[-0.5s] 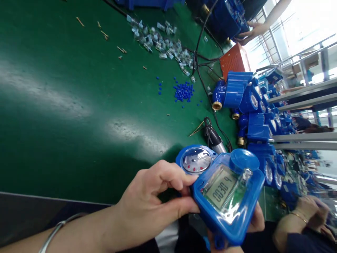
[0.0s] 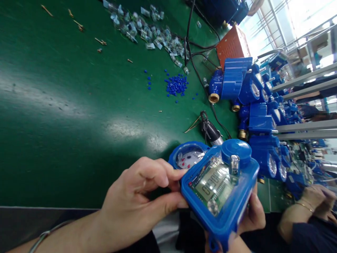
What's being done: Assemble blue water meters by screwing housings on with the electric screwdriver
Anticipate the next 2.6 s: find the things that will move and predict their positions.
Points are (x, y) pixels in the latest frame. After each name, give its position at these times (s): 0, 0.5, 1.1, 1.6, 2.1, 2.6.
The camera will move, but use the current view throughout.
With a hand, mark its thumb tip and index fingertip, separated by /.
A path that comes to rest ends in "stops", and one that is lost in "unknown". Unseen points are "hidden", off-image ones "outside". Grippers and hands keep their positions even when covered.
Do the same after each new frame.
blue water meter with brass fittings: (215, 187) (214, 178) (207, 171) (205, 171) (207, 174) (216, 185)
left hand: (185, 198)/(165, 194) (191, 184)/(183, 162) (200, 165)/(215, 144) (205, 161)/(233, 137) (198, 159)/(224, 142) (216, 192)/(222, 147)

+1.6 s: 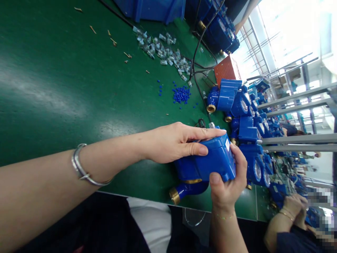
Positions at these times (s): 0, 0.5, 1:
blue water meter with brass fittings: (204, 162) (206, 163) (213, 166)
left hand: (205, 152)/(226, 135) (200, 150)/(219, 138) (214, 165)/(218, 141)
right hand: (207, 176)/(233, 148) (202, 179)/(232, 151) (193, 188)/(232, 158)

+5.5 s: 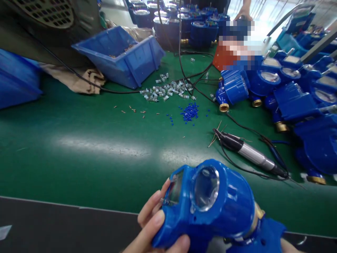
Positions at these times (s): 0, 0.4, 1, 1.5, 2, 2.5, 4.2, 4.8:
blue water meter with brass fittings: hidden (229, 197) (217, 189) (226, 180) (236, 178) (237, 180) (242, 186) (242, 186)
silver and black electric screwdriver: (250, 154) (250, 154) (250, 154) (250, 154) (250, 154) (250, 154) (250, 154) (256, 143)

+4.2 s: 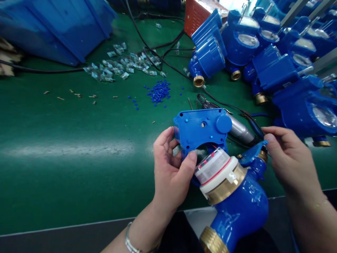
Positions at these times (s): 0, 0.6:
right hand: (265, 138)/(262, 131) (228, 134)/(231, 118)

